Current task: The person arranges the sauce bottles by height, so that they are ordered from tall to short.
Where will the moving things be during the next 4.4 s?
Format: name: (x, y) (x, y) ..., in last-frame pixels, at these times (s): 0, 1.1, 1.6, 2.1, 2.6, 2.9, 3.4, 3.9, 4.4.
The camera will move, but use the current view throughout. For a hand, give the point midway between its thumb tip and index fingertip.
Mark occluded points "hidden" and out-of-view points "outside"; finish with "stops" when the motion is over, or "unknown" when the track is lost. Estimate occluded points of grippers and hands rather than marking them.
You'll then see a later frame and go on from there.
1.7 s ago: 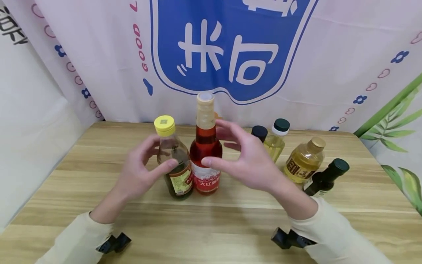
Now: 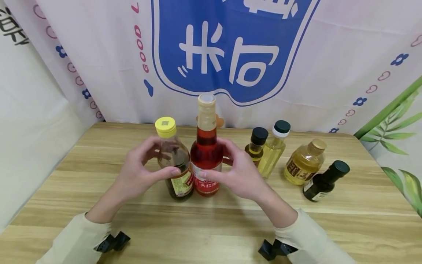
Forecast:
tall red vinegar bottle: (207, 154) (207, 154) (207, 153) (209, 152) (211, 149) (211, 142) (207, 126) (200, 118) (196, 115)
right hand: (198, 155) (197, 156) (197, 155) (200, 154) (202, 151) (201, 143) (198, 127) (192, 117) (188, 113)

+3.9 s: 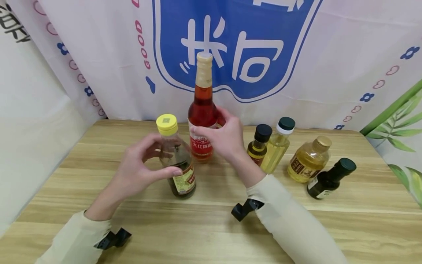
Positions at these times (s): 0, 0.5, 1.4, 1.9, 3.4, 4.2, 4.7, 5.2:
tall red vinegar bottle: (202, 115) (198, 112) (190, 107) stops
right hand: (195, 114) (190, 110) (184, 106) (181, 107) (183, 106) (198, 89) (243, 88) (279, 109)

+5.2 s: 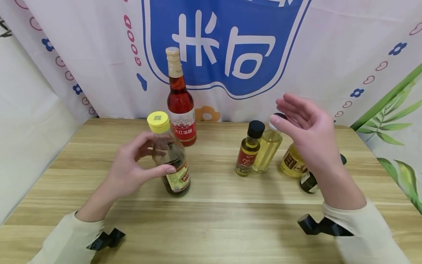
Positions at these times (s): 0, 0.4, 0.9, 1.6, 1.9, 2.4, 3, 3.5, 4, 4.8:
yellow-capped dark sauce bottle: (169, 155) (169, 156) (169, 157) (169, 156) (169, 156) (177, 156) (187, 139) (198, 123) (208, 113) (211, 111)
left hand: (165, 153) (165, 152) (163, 153) (163, 157) (164, 158) (170, 157) (181, 139) (192, 122) (203, 112) (205, 108)
right hand: (271, 106) (267, 130) (267, 137) (269, 140) stops

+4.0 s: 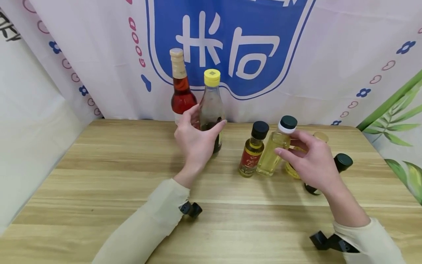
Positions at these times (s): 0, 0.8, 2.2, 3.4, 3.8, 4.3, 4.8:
left hand: (206, 112) (209, 108) (205, 111) (203, 112) (203, 111) (204, 109) (235, 130)

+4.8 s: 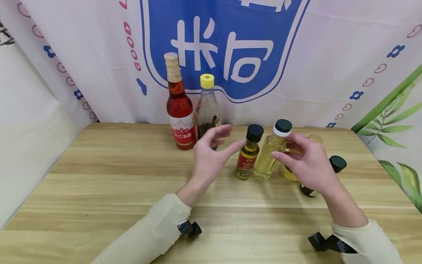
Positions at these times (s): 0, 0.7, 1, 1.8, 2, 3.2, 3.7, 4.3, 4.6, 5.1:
clear pale oil bottle with green and white cap: (272, 150) (272, 150) (272, 150) (272, 150) (271, 150) (271, 150) (273, 146) (270, 138) (265, 127) (253, 115)
left hand: (230, 132) (244, 147) stops
right hand: (268, 145) (268, 146) (268, 145) (268, 145) (268, 145) (268, 144) (268, 141) (264, 136) (258, 127) (248, 112)

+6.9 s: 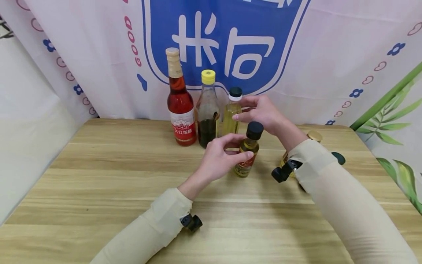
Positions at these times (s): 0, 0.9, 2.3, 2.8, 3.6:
right hand: (228, 112) (228, 110) (307, 110) (328, 147) (322, 166)

